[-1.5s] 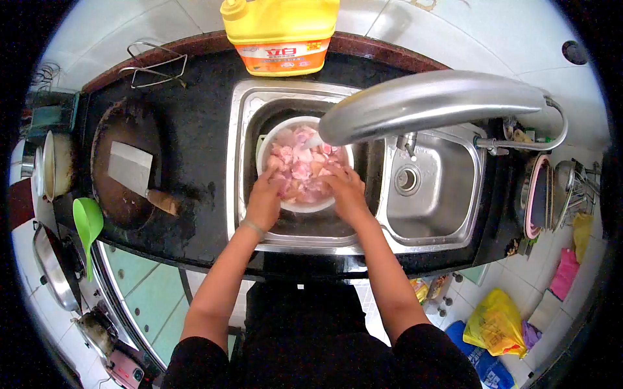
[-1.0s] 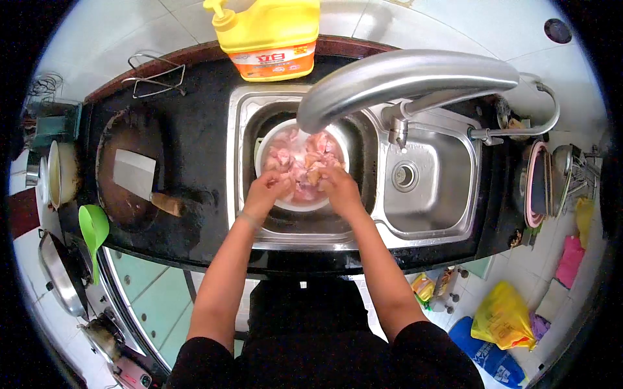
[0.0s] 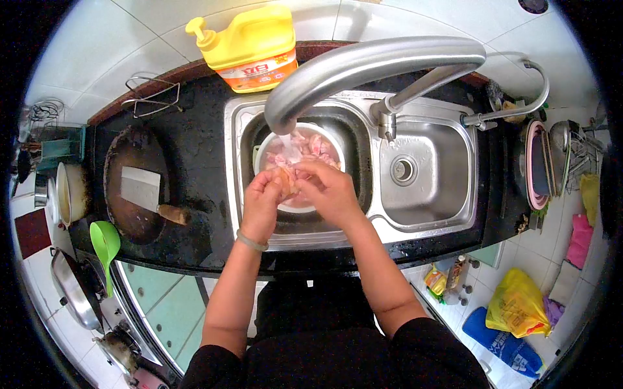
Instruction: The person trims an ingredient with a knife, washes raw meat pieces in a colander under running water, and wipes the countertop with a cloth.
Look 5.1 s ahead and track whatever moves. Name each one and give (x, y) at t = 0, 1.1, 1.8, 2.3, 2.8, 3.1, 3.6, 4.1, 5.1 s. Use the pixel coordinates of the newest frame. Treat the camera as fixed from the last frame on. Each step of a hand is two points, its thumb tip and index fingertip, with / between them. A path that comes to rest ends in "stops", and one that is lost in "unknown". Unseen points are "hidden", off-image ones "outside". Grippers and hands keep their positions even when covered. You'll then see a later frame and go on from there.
left hand: (278, 178)/(284, 178) (287, 185)/(286, 172) (282, 175)/(280, 168) (295, 172)/(289, 158) (306, 176)/(307, 161) (292, 166)/(296, 166) (287, 171)/(293, 172) (269, 180)/(273, 174) (291, 185)/(296, 178)
right hand: (298, 183)/(297, 170) (303, 176)/(304, 175) (354, 180)/(353, 185) (311, 178)/(319, 154) (309, 176)/(312, 158) (312, 177)/(311, 173) (313, 178)/(311, 173) (298, 171)/(296, 153) (316, 170)/(307, 157)

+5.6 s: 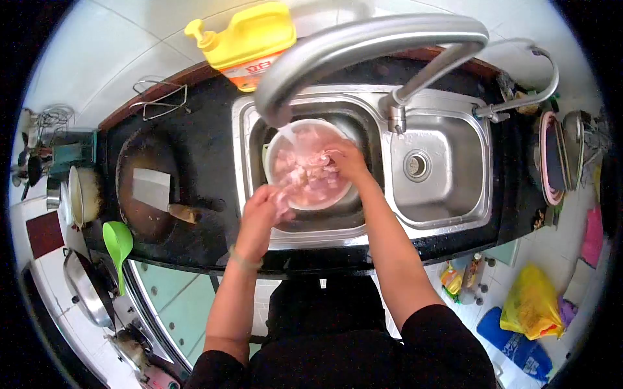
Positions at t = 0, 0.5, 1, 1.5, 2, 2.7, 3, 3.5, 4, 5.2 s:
raw meat pieces: (306, 170) (308, 160) (307, 168) (308, 170) (310, 162) (300, 132) (312, 162) (321, 173) (292, 187) (312, 169)
left hand: (284, 198)/(286, 192) (309, 180)/(307, 177) (291, 194)/(299, 194) (301, 208)/(301, 209) (305, 169)/(298, 152) (314, 156)/(302, 149) (294, 153)/(293, 145) (318, 95)/(308, 136) (226, 167)/(233, 166) (285, 153)/(290, 157)
right hand: (333, 155)/(326, 149) (311, 178)/(307, 172) (329, 159)/(322, 141) (320, 170)/(315, 159) (312, 180)/(309, 148) (307, 159)/(311, 142) (318, 168)/(314, 147) (336, 173)/(332, 168) (245, 120)/(246, 123) (308, 173)/(307, 160)

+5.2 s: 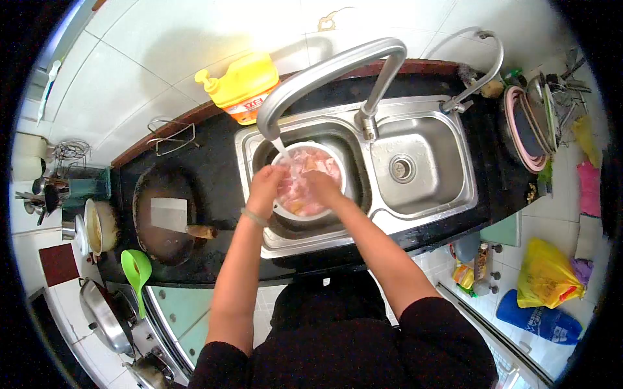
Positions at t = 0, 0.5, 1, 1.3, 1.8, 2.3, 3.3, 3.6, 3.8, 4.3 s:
raw meat pieces: (306, 181) (293, 181) (276, 172) (276, 172) (299, 178) (315, 206) (314, 205) (309, 181) stops
left hand: (281, 168)/(286, 171) (274, 199)/(277, 198) (272, 232)/(260, 225) (275, 329)/(259, 320) (281, 187)/(283, 182) (297, 172)/(297, 167) (312, 181)/(299, 164) (295, 173)/(294, 166) (295, 158)/(292, 156) (304, 183)/(302, 171)
right hand: (305, 187)/(302, 176) (301, 191)/(302, 186) (290, 249)/(276, 225) (298, 316)/(276, 303) (318, 188)/(312, 169) (304, 174)/(311, 160) (307, 187)/(313, 166) (311, 177)/(310, 164) (308, 155)/(312, 147) (310, 201)/(307, 177)

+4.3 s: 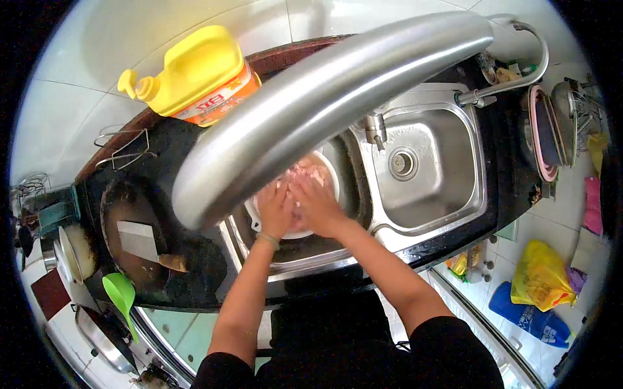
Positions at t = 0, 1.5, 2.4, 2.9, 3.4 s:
raw meat pieces: (296, 190) (296, 208) (293, 192) stops
left hand: (289, 196)/(285, 179) (287, 192)/(278, 176) (275, 220)/(271, 203) (239, 264)/(235, 246) (225, 272)/(229, 272)
right hand: (297, 216)/(292, 188) (290, 197)/(285, 177) (383, 164)/(395, 145) (386, 195)/(402, 165) (439, 274)/(443, 269)

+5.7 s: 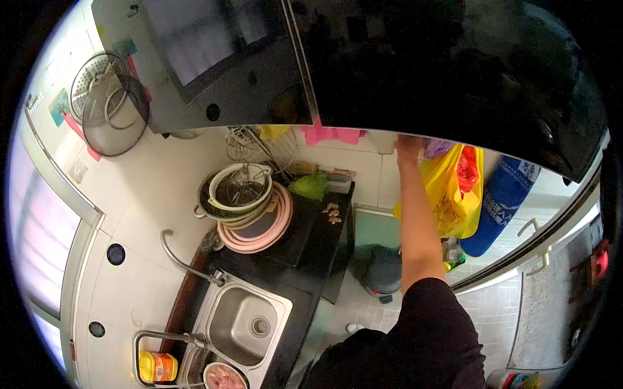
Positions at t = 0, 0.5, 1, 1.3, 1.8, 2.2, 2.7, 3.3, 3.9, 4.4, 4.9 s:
white cloth with blue trim: hidden (266, 334) (305, 336) (248, 334) (259, 387) (276, 320) (279, 336) (280, 321) (266, 372) (270, 290) (227, 258)

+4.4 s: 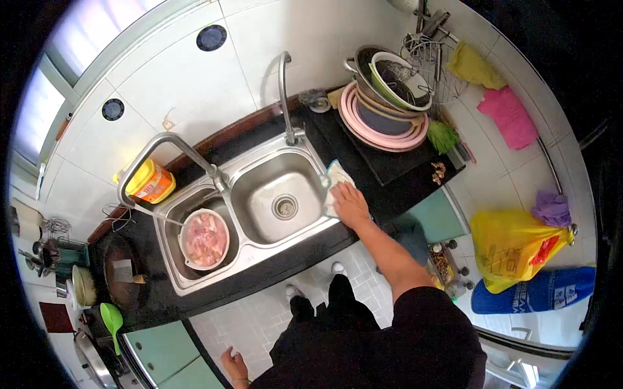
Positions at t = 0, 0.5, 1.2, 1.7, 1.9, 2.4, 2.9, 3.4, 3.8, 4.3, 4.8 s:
white cloth with blue trim: (337, 187) (317, 126) (429, 160) (371, 171) (357, 204) (366, 186) stops
left hand: (237, 355)/(229, 348) (259, 365)/(252, 361) (253, 326)/(248, 321) (271, 344)/(260, 336) (265, 341)/(258, 338) outside outside outside outside (249, 367)/(248, 356) (242, 351)/(236, 345)
right hand: (333, 203)/(332, 190) (322, 131)/(319, 121) (434, 169)/(438, 159) (375, 194)/(366, 185) (372, 203)/(362, 195) (394, 299)/(392, 296) (391, 331)/(392, 333) (327, 332)/(329, 341) (280, 314)/(283, 320) (271, 325)/(275, 329) (267, 322)/(268, 323)

